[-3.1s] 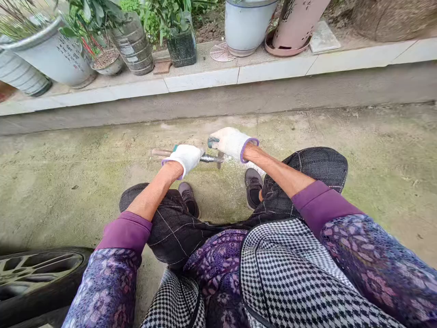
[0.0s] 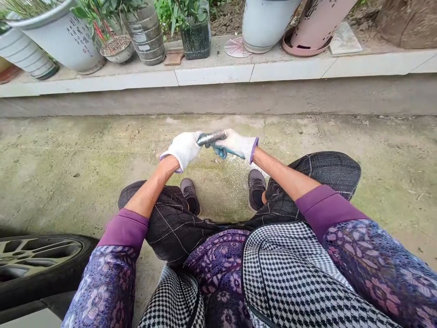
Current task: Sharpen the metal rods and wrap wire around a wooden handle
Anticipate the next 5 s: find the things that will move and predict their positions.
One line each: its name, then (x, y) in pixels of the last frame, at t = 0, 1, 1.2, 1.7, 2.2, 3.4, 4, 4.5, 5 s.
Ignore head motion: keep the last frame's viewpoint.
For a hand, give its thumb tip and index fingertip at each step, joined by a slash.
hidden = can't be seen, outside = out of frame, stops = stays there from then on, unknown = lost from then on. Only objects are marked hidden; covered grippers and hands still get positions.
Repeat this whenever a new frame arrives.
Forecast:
long wooden handle wrapped with wire: (207, 138) (213, 150) (206, 132) (194, 104) (220, 107) (226, 107) (227, 111) (231, 111) (228, 110)
short stick spool of wire: hidden (227, 153) (207, 164) hidden hidden (211, 133) (211, 141) (211, 146) (216, 135)
left hand: (202, 144)/(202, 143) (211, 141)/(209, 141) (218, 141)/(216, 139) (207, 94)/(203, 97) (220, 117)/(218, 112) (214, 103)/(216, 101) (221, 115)/(220, 110) (223, 116)/(221, 117) (222, 110)/(221, 105)
right hand: (211, 146)/(209, 148) (224, 132)/(219, 132) (230, 122)/(223, 119) (213, 125)/(209, 105) (225, 114)/(221, 112) (233, 118)/(229, 110) (232, 118)/(224, 123) (235, 119)/(236, 124) (237, 120)/(229, 111)

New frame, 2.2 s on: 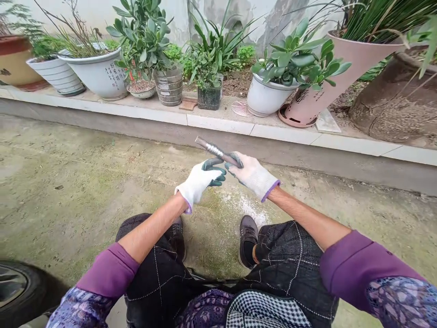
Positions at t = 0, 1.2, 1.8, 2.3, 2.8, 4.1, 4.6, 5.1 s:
long wooden handle wrapped with wire: (224, 157) (231, 163) (231, 170) (235, 169) (231, 166) (236, 185) (236, 165) hidden
short stick spool of wire: hidden (213, 188) (212, 195) (212, 201) (218, 189) hidden (216, 206) hidden
left hand: (223, 170)/(222, 163) (221, 163)/(222, 157) (225, 176)/(225, 165) (227, 174)/(225, 171) (227, 169)/(226, 160) (223, 189)/(222, 189) (227, 182)/(226, 181) (219, 196)/(221, 195)
right hand: (228, 165)/(225, 161) (235, 173)/(233, 164) (235, 177)/(227, 177) (238, 178)/(237, 180) (239, 176)/(233, 165) (246, 192)/(247, 193) (239, 175)/(236, 177) unknown

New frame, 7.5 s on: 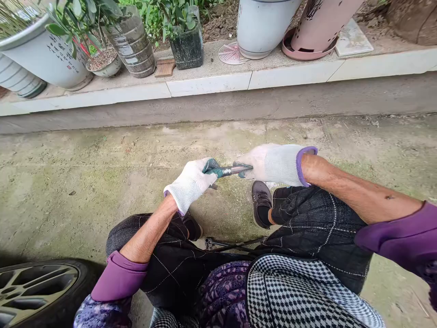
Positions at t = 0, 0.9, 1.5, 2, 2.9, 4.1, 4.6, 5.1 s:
long wooden handle wrapped with wire: (234, 169) (236, 135) (228, 131) (222, 141) (220, 145) (213, 143) (203, 143) (209, 144)
short stick spool of wire: (213, 187) (222, 184) (224, 185) (227, 183) (234, 184) (216, 191) (217, 186) (218, 180)
left hand: (215, 176)/(217, 176) (224, 175)/(222, 175) (232, 173)/(229, 169) (222, 154)/(217, 152) (221, 156)/(205, 158) (221, 150)/(213, 153) (220, 150)/(211, 157) unknown
right hand: (245, 178)/(244, 176) (236, 147)/(234, 146) (236, 144)/(235, 144) (233, 153)/(234, 153) (232, 158)/(235, 159) (224, 154)/(221, 147) (216, 152)/(205, 138) unknown

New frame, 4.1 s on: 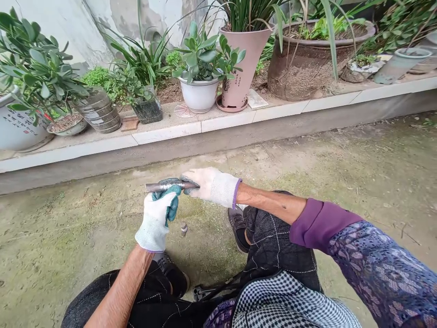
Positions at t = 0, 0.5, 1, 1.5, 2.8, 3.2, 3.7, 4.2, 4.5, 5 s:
long wooden handle wrapped with wire: (176, 185) (168, 186) (173, 186) (179, 185) (168, 184) (171, 177) (181, 169) (198, 187) (196, 178) (194, 182)
short stick spool of wire: (184, 230) (185, 224) (186, 218) (186, 213) (203, 211) (196, 204) (188, 222) (181, 212) (184, 221) (189, 234)
right hand: (188, 192)/(186, 186) (181, 191)/(171, 180) unknown

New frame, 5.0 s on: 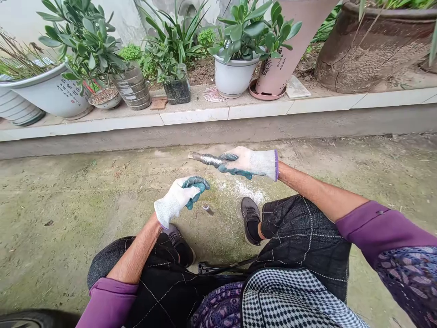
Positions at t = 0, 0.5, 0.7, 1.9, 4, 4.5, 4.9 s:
long wooden handle wrapped with wire: (218, 162) (219, 212) (219, 205) (226, 208) (210, 172) (202, 149) (202, 174)
short stick spool of wire: (208, 210) (208, 216) (208, 218) hidden hidden (184, 200) (178, 213)
left hand: (204, 189)/(208, 187) (204, 207)/(208, 209) (205, 209)/(206, 211) (216, 210)/(216, 211) unknown
right hand: (218, 172)/(219, 172) (229, 214)/(234, 206) (227, 211)/(235, 205) (232, 210)/(234, 210) (215, 177)/(217, 175) (204, 158)/(206, 156) (205, 186)/(204, 184)

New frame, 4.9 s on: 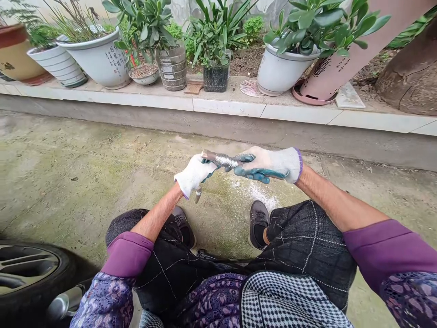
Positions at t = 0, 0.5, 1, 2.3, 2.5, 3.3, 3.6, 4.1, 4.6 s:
long wooden handle wrapped with wire: (231, 163) (236, 189) (231, 164) hidden hidden (227, 156) (226, 148) (204, 172) (197, 159)
short stick spool of wire: (198, 195) (213, 196) hidden (206, 190) (208, 195) (204, 189) (219, 165) (228, 173) (237, 181)
left hand: (219, 166)/(216, 167) (222, 184)/(223, 188) (222, 167)/(219, 169) (216, 178)/(219, 176) (220, 178)/(222, 176) (216, 164)/(216, 163) (213, 159)/(214, 156) (220, 160)/(214, 159) (209, 170)/(204, 168)
right hand: (233, 175)/(229, 173) (242, 190)/(246, 190) (237, 168)/(237, 167) unknown

